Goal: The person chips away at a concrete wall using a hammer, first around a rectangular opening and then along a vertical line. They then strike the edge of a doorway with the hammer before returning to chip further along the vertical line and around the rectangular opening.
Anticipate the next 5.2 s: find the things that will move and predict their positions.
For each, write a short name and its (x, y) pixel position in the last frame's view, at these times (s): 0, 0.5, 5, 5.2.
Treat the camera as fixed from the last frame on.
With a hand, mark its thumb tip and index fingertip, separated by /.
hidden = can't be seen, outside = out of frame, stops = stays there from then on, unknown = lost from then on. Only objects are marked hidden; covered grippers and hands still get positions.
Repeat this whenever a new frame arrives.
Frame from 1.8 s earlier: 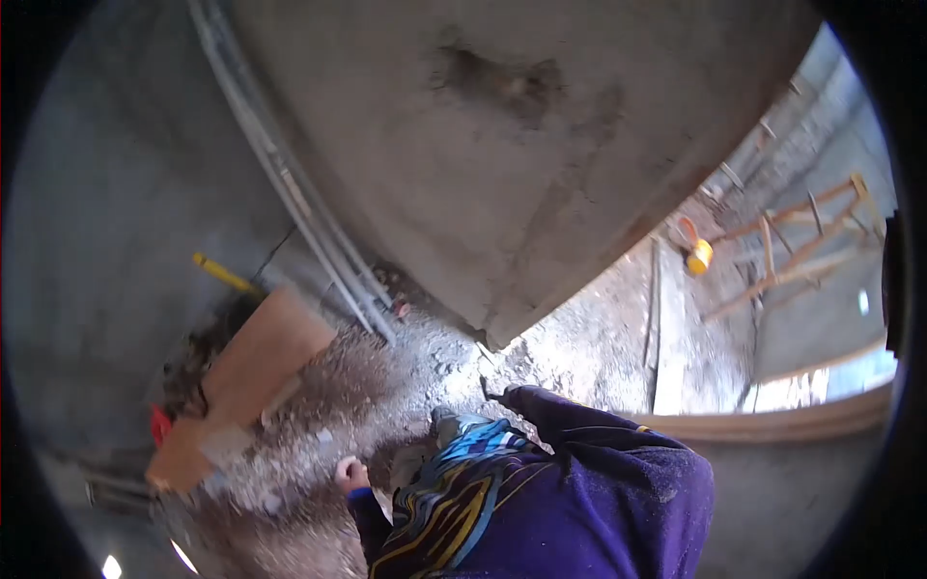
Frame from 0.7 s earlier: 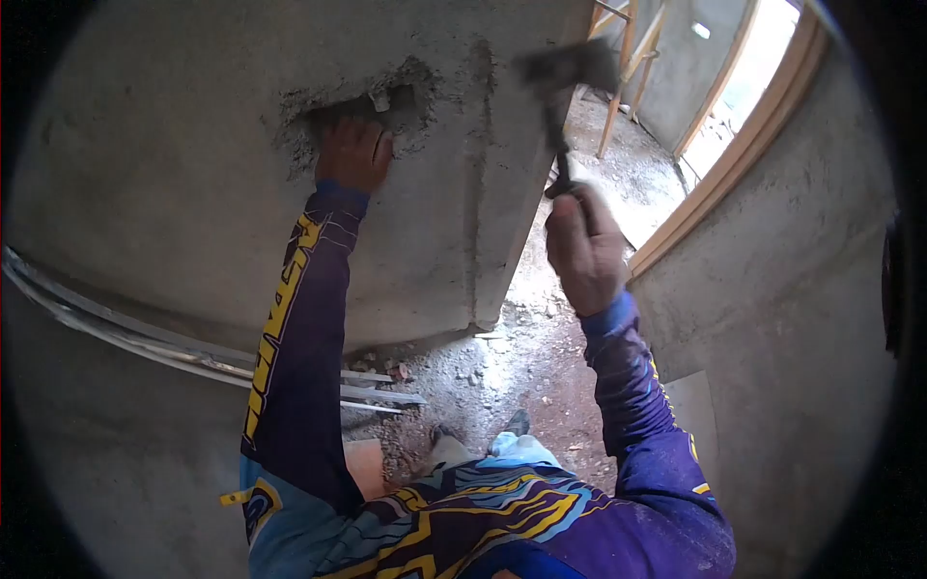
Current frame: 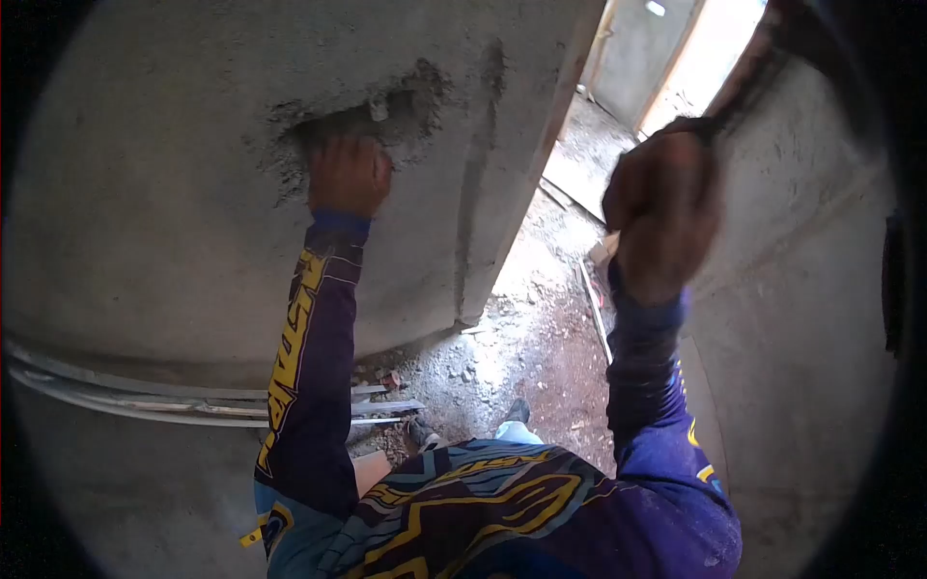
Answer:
hammer with dark metal handle: (742, 90) (577, 115) (508, 183) (828, 137)
right hand: (681, 141)/(653, 144) (559, 170)/(561, 176) (514, 216)/(522, 223) (773, 193)/(714, 140)

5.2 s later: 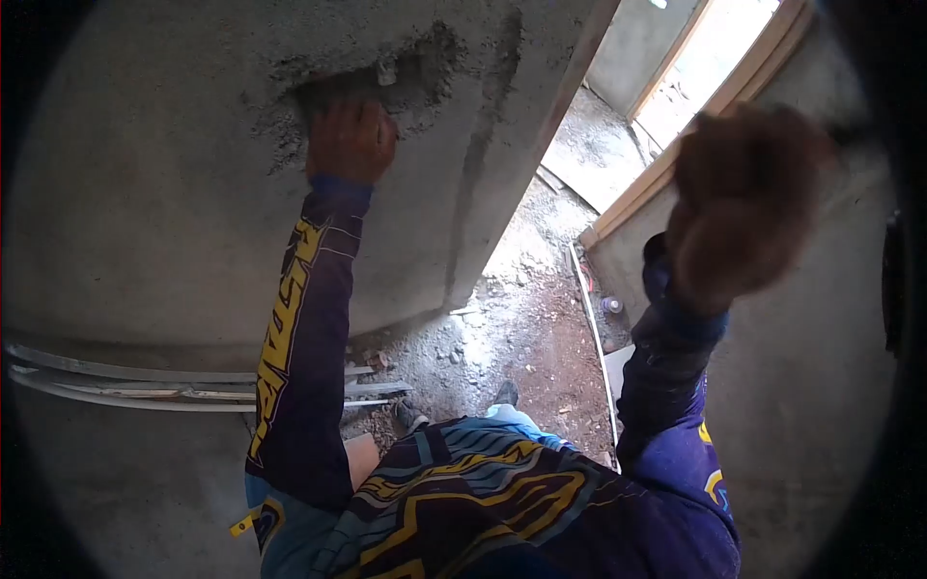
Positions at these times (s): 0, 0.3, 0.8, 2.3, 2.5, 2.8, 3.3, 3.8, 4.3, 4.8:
hammer with dark metal handle: (847, 138) (518, 145) (516, 149) (504, 163) (572, 111) (504, 164) (533, 160) (820, 224) (830, 166) (815, 123)
right hand: (793, 183)/(737, 124) (515, 184)/(522, 203) (514, 188)/(518, 204) (515, 204)/(524, 206) (561, 166)/(557, 177) (520, 204)/(524, 211) (529, 207)/(531, 207) (777, 225)/(721, 184) (729, 166)/(681, 154) (715, 154)/(681, 150)

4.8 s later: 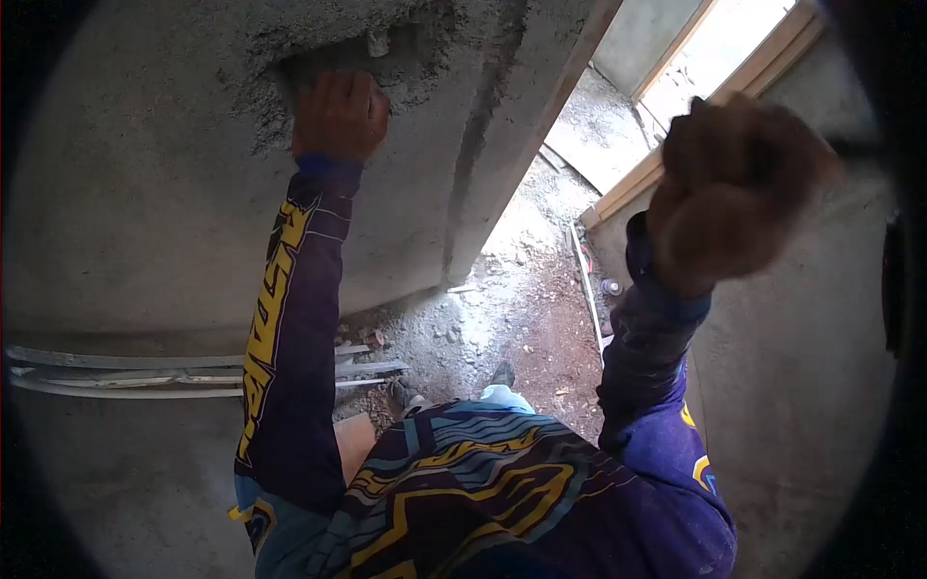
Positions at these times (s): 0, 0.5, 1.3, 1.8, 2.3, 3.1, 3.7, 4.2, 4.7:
hammer with dark metal handle: (857, 151) (666, 91) (503, 244) (569, 373) (572, 295) hidden hidden hidden hidden
left hand: (372, 92)/(363, 86) (375, 91)/(368, 85) (362, 99)/(356, 96) (528, 61)/(542, 30) outside unknown
right hand: (743, 164)/(704, 154) (576, 159)/(587, 144) (502, 273)/(505, 282) (559, 372)/(554, 378) (567, 312)/(567, 319) outside unknown

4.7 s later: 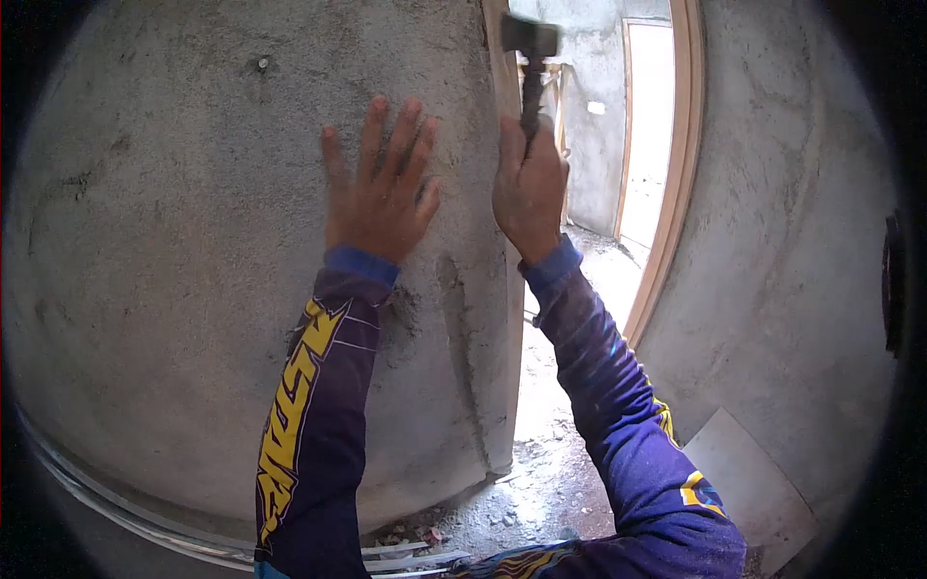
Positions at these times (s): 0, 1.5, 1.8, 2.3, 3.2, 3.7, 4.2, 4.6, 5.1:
hammer with dark metal handle: (532, 94) (558, 115) (545, 121) (543, 125) (522, 113) (520, 147) (595, 340) (595, 419) (610, 433)
left hand: (432, 185)/(434, 123) (434, 186)/(434, 126) (434, 185)/(437, 125) (434, 185)/(437, 126) (430, 188)/(434, 127) (429, 200)/(428, 138) (480, 151)/(491, 89) (528, 169)/(540, 114) (529, 190)/(543, 137)
right hand: (509, 124)/(521, 131) (529, 144)/(529, 153) (522, 154)/(530, 162) (512, 153)/(521, 158) (503, 144)/(519, 150) (509, 181)/(516, 183) (590, 361)/(590, 368) (589, 436)/(593, 440) (606, 452)/(608, 441)

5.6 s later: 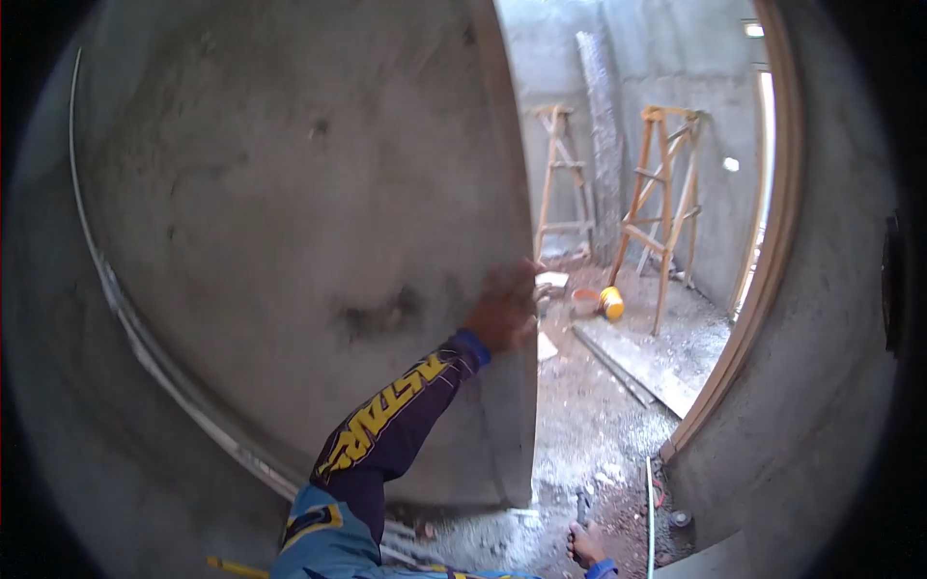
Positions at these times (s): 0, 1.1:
hammer with dark metal handle: (582, 514) (522, 498)
left hand: (527, 320)/(540, 287) (329, 121)/(324, 124)
right hand: (573, 524)/(573, 528) (511, 514)/(513, 510)

